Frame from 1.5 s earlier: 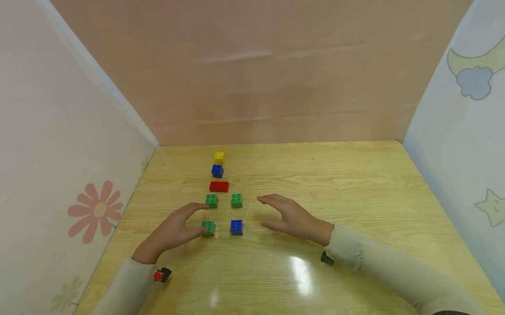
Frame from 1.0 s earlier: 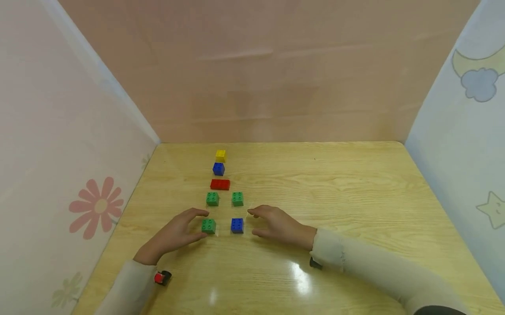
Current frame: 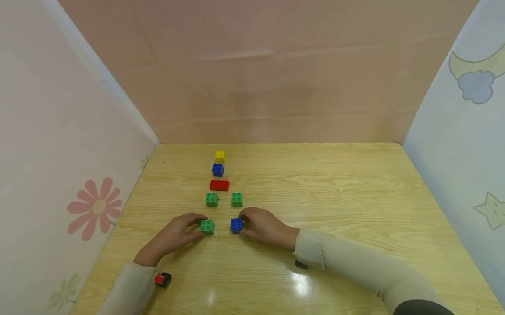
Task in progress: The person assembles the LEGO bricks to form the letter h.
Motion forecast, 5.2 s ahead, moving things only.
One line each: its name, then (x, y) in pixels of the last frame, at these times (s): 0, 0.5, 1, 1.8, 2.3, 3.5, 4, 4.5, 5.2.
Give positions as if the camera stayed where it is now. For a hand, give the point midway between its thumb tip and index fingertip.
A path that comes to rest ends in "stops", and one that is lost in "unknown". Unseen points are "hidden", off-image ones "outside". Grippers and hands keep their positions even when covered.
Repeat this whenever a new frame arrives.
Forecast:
green square brick: (208, 227) (212, 225) (223, 224) (233, 225) stops
blue square brick: (236, 226) (237, 224) (236, 219) (236, 215) (234, 217) stops
left hand: (207, 229) (212, 229) (223, 227) (234, 226) stops

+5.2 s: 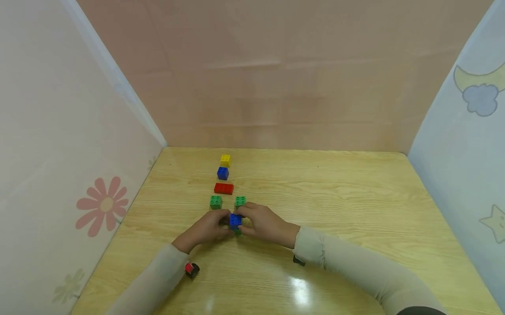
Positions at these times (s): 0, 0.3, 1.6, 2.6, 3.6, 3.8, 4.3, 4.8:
green square brick: (238, 231) (237, 231) (238, 232) (238, 232) (235, 233) (232, 233) (225, 232) (218, 231)
blue square brick: (235, 221) (235, 221) (235, 222) (235, 222) (233, 222) (230, 222) (222, 222) (214, 221)
left hand: (237, 231) (237, 232) (237, 231) (238, 232) (235, 232) (231, 233) (224, 230) (216, 229)
right hand: (238, 225) (238, 225) (239, 226) (239, 226) (240, 221) (242, 217) (247, 206) (245, 203)

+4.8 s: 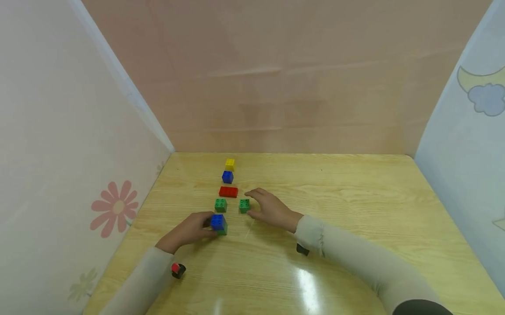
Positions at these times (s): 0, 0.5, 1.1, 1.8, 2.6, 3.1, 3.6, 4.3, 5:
green square brick: (221, 232) (210, 227) (200, 220) (197, 217) stops
blue square brick: (218, 222) (205, 219) (196, 212) (192, 210) stops
green square brick: (245, 206) (245, 206) (245, 206) (243, 206) (246, 205) (250, 195) (252, 193) (247, 196) (248, 197)
left hand: (220, 231) (206, 228) (196, 223) (192, 222) (191, 211) (198, 193) (215, 197) (226, 201) (220, 207)
right hand: (248, 206) (247, 205) (246, 207) (247, 205) (251, 204) (255, 195) (256, 192) (252, 194) (253, 196)

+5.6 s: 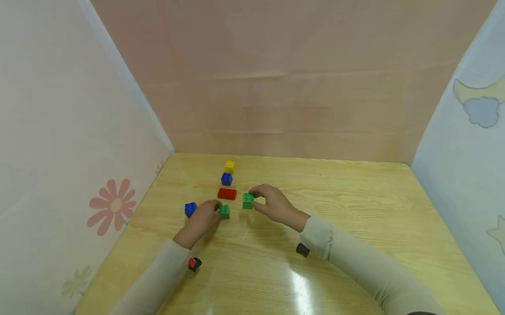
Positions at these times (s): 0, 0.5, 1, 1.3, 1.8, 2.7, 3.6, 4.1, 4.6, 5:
green square brick: (248, 201) (245, 203) (244, 204) (244, 206) (243, 210) (242, 213) stops
green square brick: (224, 212) (231, 215) (239, 218) (240, 219) (242, 222) stops
left hand: (223, 212) (231, 217) (239, 220) (240, 221) stops
right hand: (253, 200) (251, 202) (249, 204) (249, 207) (247, 211) (246, 214) stops

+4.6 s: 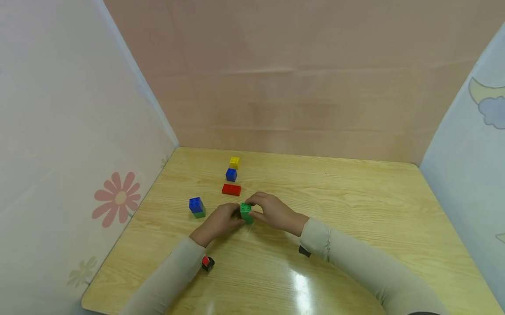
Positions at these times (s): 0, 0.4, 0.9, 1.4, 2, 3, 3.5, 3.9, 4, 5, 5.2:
left hand: (248, 218) (248, 219) (248, 219) (249, 219) (249, 219) (249, 219) (249, 220) (242, 213) (240, 212) (203, 190) (199, 194)
right hand: (250, 212) (250, 213) (250, 213) (250, 214) (251, 213) (251, 212) (253, 205) (254, 192) (255, 189) (254, 180) (256, 180)

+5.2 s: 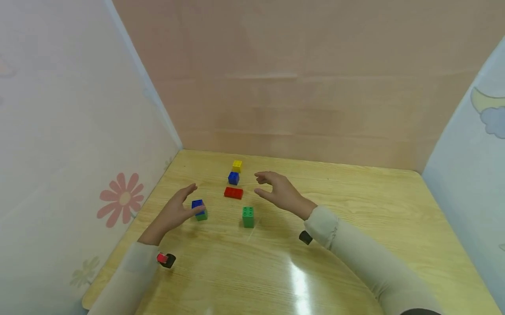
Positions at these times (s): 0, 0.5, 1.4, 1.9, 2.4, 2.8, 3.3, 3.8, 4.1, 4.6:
green square brick: (201, 216) (201, 216) (210, 224) (212, 224) (212, 225) (213, 224) (215, 224) stops
blue square brick: (198, 206) (198, 206) (207, 214) (208, 215) (208, 216) (209, 214) (212, 214) stops
left hand: (201, 197) (199, 206) (209, 221) (209, 224) (209, 225) (210, 224) (212, 225) (213, 225) (216, 223) (217, 224)
right hand: (258, 184) (256, 185) (255, 193) (250, 193) (247, 195) (245, 196) (242, 199) (243, 197) (244, 196) (247, 194)

